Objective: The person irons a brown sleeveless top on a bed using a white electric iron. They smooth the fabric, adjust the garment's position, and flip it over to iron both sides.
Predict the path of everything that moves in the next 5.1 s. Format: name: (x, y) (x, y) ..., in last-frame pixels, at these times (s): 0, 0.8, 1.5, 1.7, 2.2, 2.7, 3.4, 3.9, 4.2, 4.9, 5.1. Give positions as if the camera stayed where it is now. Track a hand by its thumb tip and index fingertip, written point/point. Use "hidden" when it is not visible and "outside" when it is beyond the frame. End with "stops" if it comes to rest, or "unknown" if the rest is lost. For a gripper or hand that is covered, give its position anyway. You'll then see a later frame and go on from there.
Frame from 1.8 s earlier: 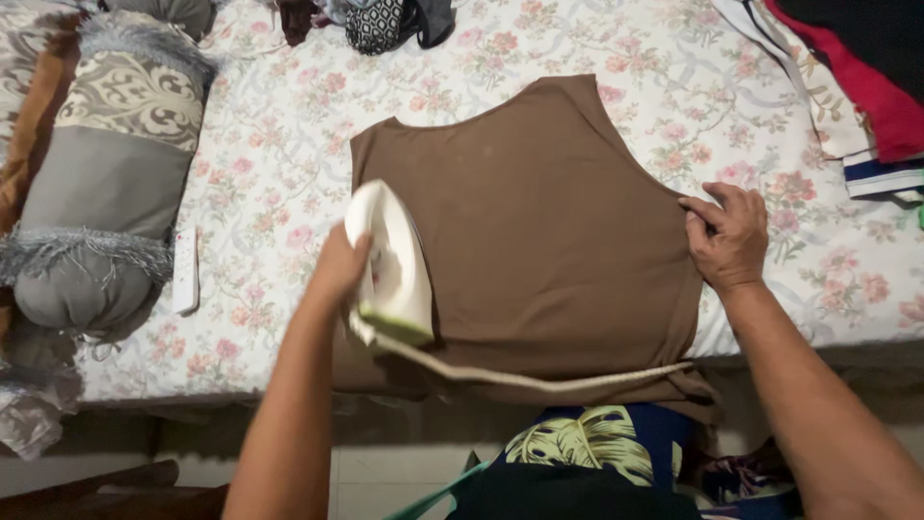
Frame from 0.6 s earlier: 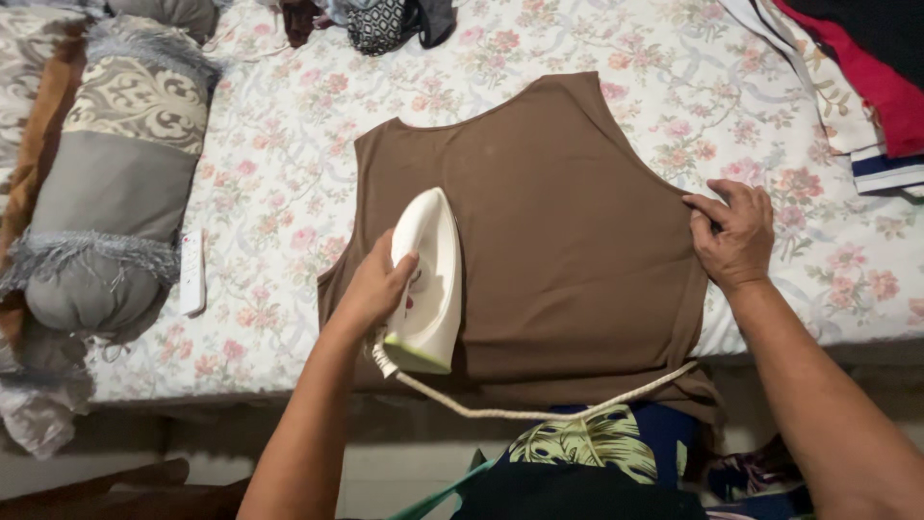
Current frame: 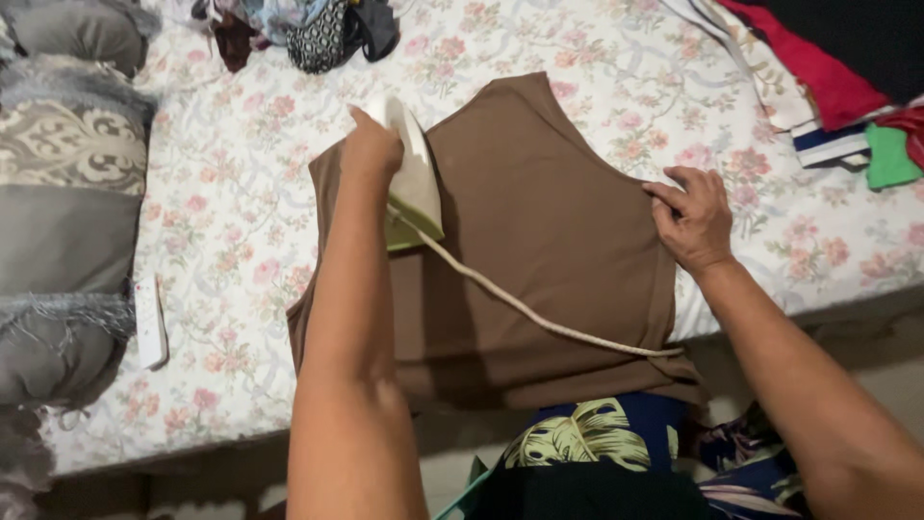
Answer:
white electric iron: (409, 176) (483, 193) (508, 265) (515, 265) (526, 153) (556, 185) (603, 150) (637, 246) (663, 182) (454, 242) (493, 206)
left hand: (389, 128)/(349, 113) (479, 142)/(458, 124) (504, 237)/(479, 195) (510, 237)/(479, 204) (525, 101)/(503, 92) (557, 133)/(527, 114) (614, 92)/(581, 85) (652, 204)/(615, 166) (683, 126)/(639, 98) (444, 200)/(423, 179) (493, 157)/(465, 135)
right hand: (658, 202)/(651, 190) (705, 199)/(725, 162) (674, 168)/(677, 151) (568, 140)/(572, 124) (548, 86)/(557, 85) (620, 174)/(638, 167) (670, 167)/(680, 158) (672, 188)/(677, 160) (690, 245)/(689, 238) (676, 263)/(690, 230) (603, 251)/(611, 206)

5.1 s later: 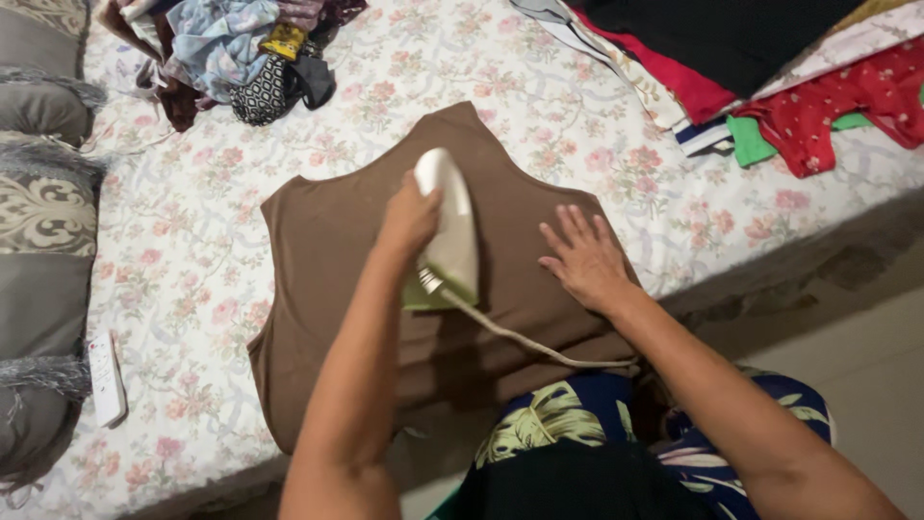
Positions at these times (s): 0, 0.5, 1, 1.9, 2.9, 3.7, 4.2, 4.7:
white electric iron: (445, 231) (475, 192) (468, 225) (397, 305) (385, 314) (328, 250) (334, 326) (310, 239)
left hand: (439, 188)/(414, 172) (470, 144)/(446, 137) (465, 181)/(443, 172) (385, 272)/(353, 250) (371, 284)/(341, 258) (302, 216)/(282, 209) (312, 303)/(287, 292) (278, 203)/(255, 205)
right hand: (545, 259)/(546, 221) (570, 255)/(577, 215) (566, 255)/(576, 212) (501, 253)/(494, 216) (513, 232)/(513, 192) (496, 215)/(501, 179) stops

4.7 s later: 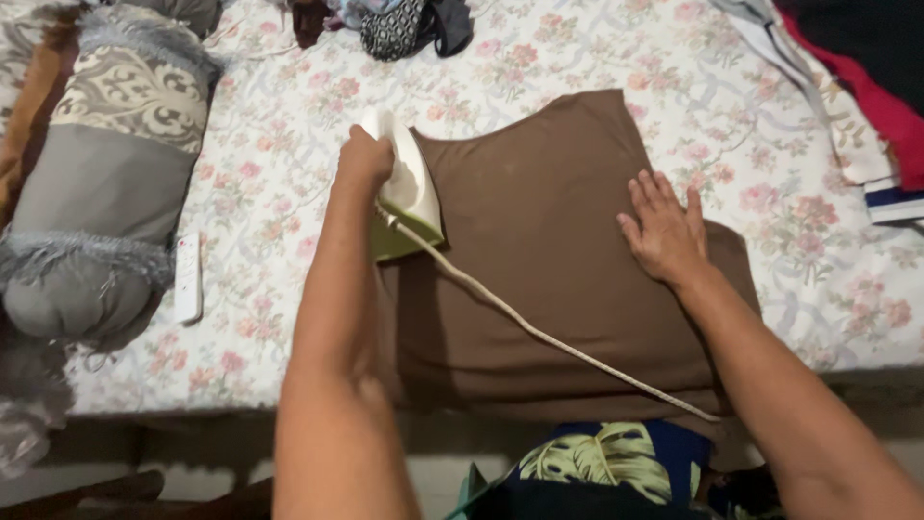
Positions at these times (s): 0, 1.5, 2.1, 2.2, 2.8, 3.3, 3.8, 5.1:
white electric iron: (403, 185) (415, 325) (407, 184) (404, 181) (548, 193) (584, 141) (580, 224) (358, 290)
left hand: (382, 139)/(357, 135) (403, 301)/(376, 264) (387, 132)/(365, 127) (384, 134)/(362, 129) (559, 149)/(544, 124) (592, 85)/(564, 76) (587, 186)/(566, 157) (340, 250)/(314, 235)
right hand: (622, 221)/(636, 181) (565, 235)/(576, 204) (577, 175)/(593, 137) (599, 167)/(618, 130) (639, 231)/(657, 194) (638, 231)/(648, 195) (649, 221)/(649, 202) (655, 210)/(655, 190)

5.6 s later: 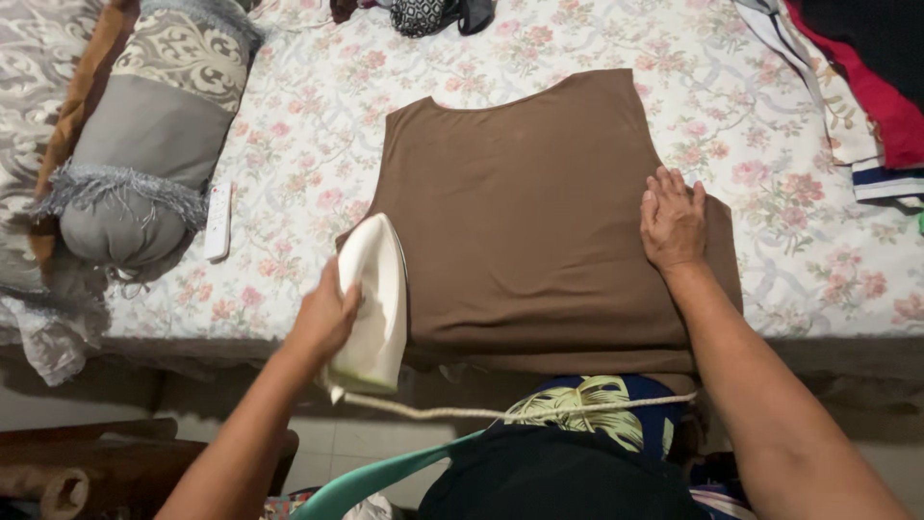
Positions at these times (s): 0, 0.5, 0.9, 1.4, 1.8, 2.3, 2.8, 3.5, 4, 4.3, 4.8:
white electric iron: (371, 303) (498, 278) (648, 276) (451, 292) (579, 256) (776, 229) (870, 159) stops
brown sleeveless top: (534, 234) (534, 234) (534, 234) (534, 234) (534, 234) (534, 234) (547, 252) (584, 303) (533, 157) (528, 125) (536, 129)
left hand: (358, 285)/(337, 259) (494, 270)/(483, 223) (680, 258)/(669, 219) (448, 266)/(427, 231) (591, 230)/(572, 216) (492, 214)/(494, 189) (404, 227)/(378, 220) (315, 295)/(360, 263) (283, 1)/outside (413, 115)/(362, 89) (378, 231)/(372, 239)
right hand: (649, 197)/(651, 179) (689, 231)/(700, 201) (753, 250)/(774, 234) (741, 263)/(765, 256) (604, 250)/(597, 234) (788, 205)/(807, 181) (775, 153)/(790, 119) (771, 215)/(769, 211) outside (670, 112)/(699, 93) (738, 199)/(754, 200)

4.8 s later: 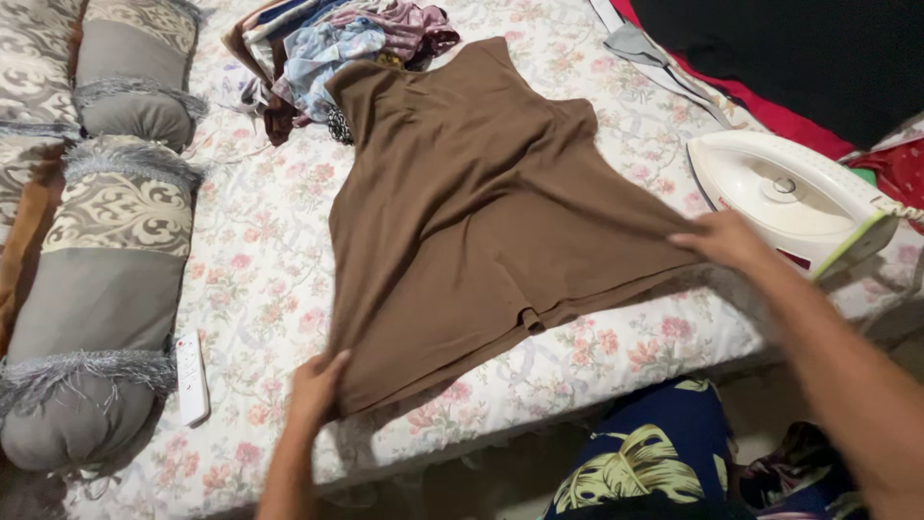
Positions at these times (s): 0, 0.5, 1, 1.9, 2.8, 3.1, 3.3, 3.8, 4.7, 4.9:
white electric iron: (785, 202) (785, 202) (785, 202) (785, 202) (802, 208) (704, 257) (611, 286) (534, 353) (617, 222) (684, 298)
brown sleeveless top: (484, 224) (538, 327) outside (514, 261) (527, 257) stops
left hand: (347, 353)/(341, 361) (295, 398)/(298, 413) (126, 157)/(138, 177) (329, 403)/(316, 399) (569, 448)/(588, 388) (589, 355)/(583, 338) (593, 248)/(591, 254) (516, 334)/(490, 297) (606, 174)/(582, 163) (657, 273)/(623, 238)
right hand: (675, 242)/(687, 238) (789, 378)/(789, 378) (733, 71)/(739, 60) (769, 294)/(754, 283) (798, 180)/(798, 143) (717, 224)/(719, 181) (613, 263)/(608, 228) (624, 270)/(624, 234) (703, 303)/(705, 267) (715, 292)/(717, 262)

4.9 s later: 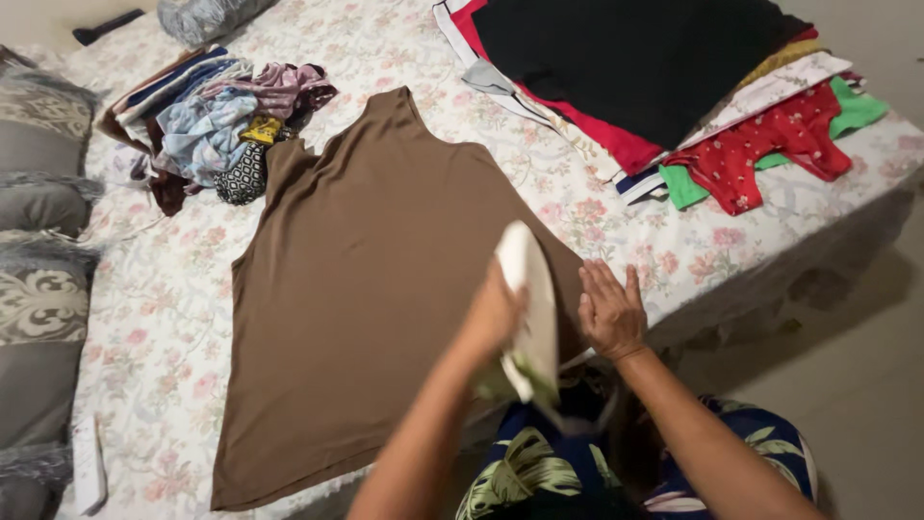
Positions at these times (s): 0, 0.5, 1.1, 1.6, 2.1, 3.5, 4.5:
white electric iron: (525, 312) (504, 241) (494, 329) (447, 309) (455, 251) (399, 358) (379, 300)
left hand: (523, 287)/(494, 257) (496, 191)/(471, 183) (487, 305)/(455, 280) (436, 278)/(411, 258) (444, 214)/(420, 209) (385, 334)/(358, 311) (359, 267)/(340, 263)
right hand: (585, 297)/(583, 268) (589, 311)/(587, 281) (584, 299)/(582, 268) (560, 286)/(560, 259) (531, 275)/(529, 243) stops

